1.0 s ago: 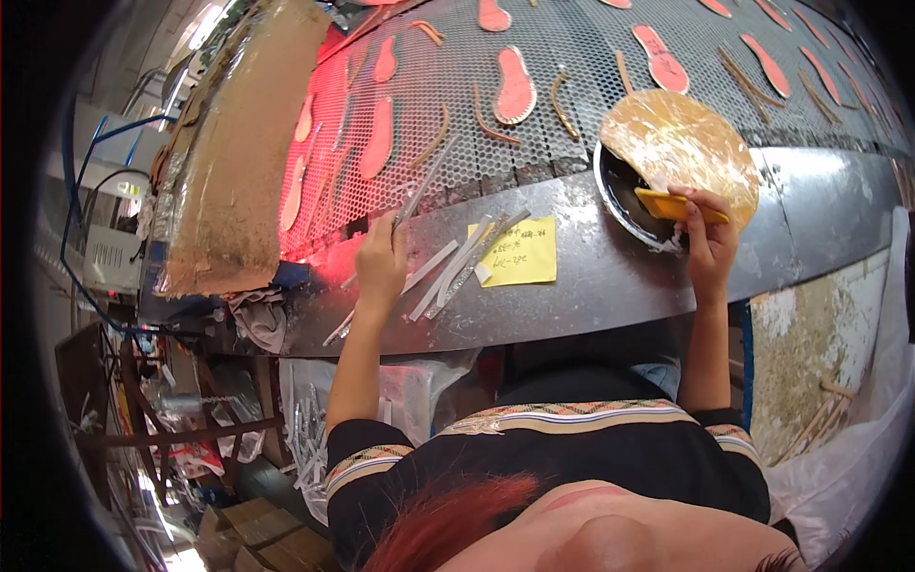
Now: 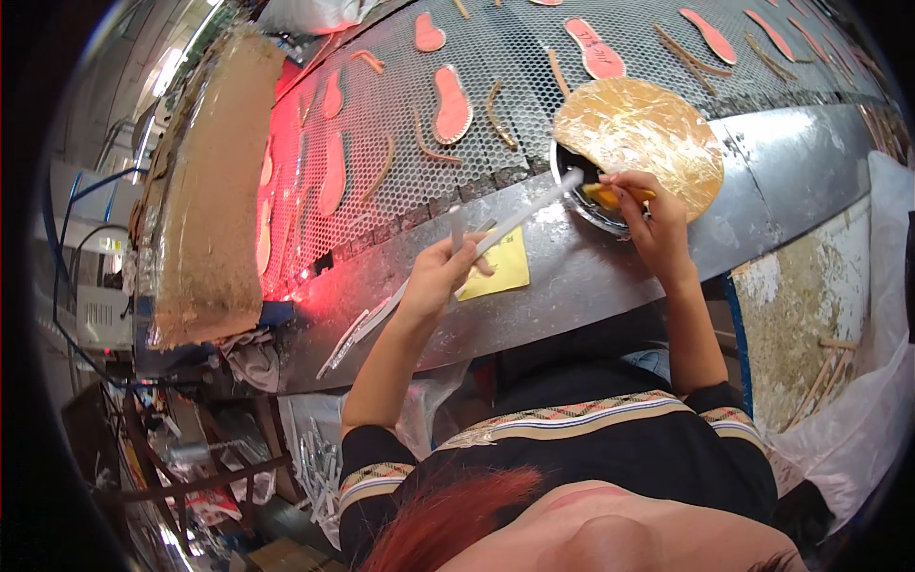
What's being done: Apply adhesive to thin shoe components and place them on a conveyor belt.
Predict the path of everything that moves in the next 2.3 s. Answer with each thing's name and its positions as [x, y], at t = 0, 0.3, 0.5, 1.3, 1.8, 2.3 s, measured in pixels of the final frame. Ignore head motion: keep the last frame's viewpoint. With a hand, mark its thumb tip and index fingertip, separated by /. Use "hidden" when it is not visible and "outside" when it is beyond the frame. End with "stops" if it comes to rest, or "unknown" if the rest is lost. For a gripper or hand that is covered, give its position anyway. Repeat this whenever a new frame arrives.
yellow glue brush: [615, 193] [634, 197] [631, 192] [631, 205] [612, 206] [637, 191]
thin gray strip: [512, 223] [465, 186] [477, 198] [432, 160] [382, 156] [337, 154]
thin gray strip: [457, 246] [478, 224] [495, 229] [458, 194] [455, 204] [498, 228]
left hand: [479, 245]/[489, 241] [496, 196]/[507, 192] [509, 184]/[515, 188] [462, 153]/[464, 159] [457, 195]/[469, 190] [522, 224]/[519, 213]
right hand: [621, 190]/[618, 180] [639, 192]/[637, 182] [634, 186]/[636, 175] [634, 197]/[639, 191] [618, 203]/[615, 191] [644, 186]/[646, 173]

